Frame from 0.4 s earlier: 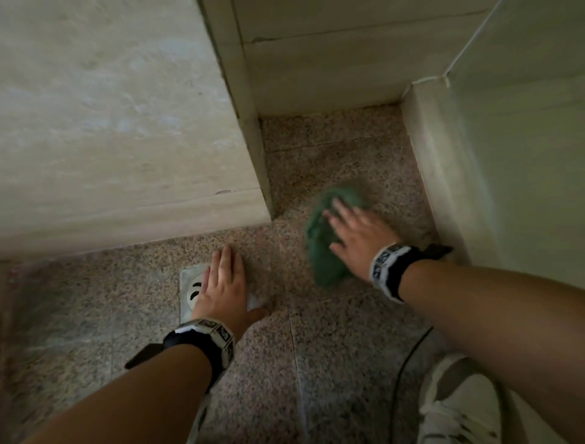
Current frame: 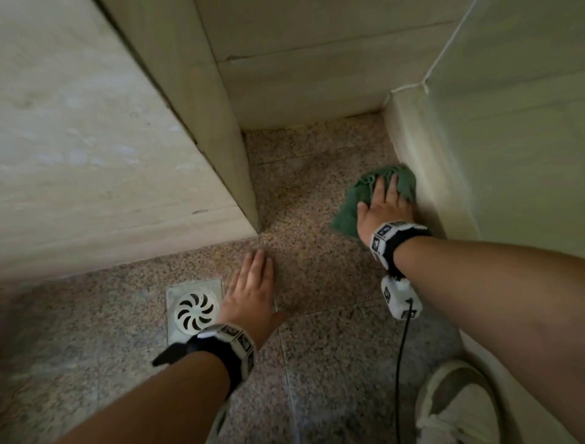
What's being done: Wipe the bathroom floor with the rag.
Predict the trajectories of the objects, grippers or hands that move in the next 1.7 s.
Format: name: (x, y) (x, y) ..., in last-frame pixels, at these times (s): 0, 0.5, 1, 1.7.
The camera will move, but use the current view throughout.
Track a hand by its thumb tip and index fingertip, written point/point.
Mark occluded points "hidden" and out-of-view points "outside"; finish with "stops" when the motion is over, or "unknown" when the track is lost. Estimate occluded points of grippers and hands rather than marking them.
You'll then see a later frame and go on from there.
green rag: (375, 197) (317, 153) (273, 209) (298, 166)
left hand: (295, 303)/(266, 249) (309, 303)/(281, 247) stops
right hand: (360, 201)/(380, 174) (298, 170)/(311, 139) (271, 239)/(262, 207) (287, 182)/(292, 154)

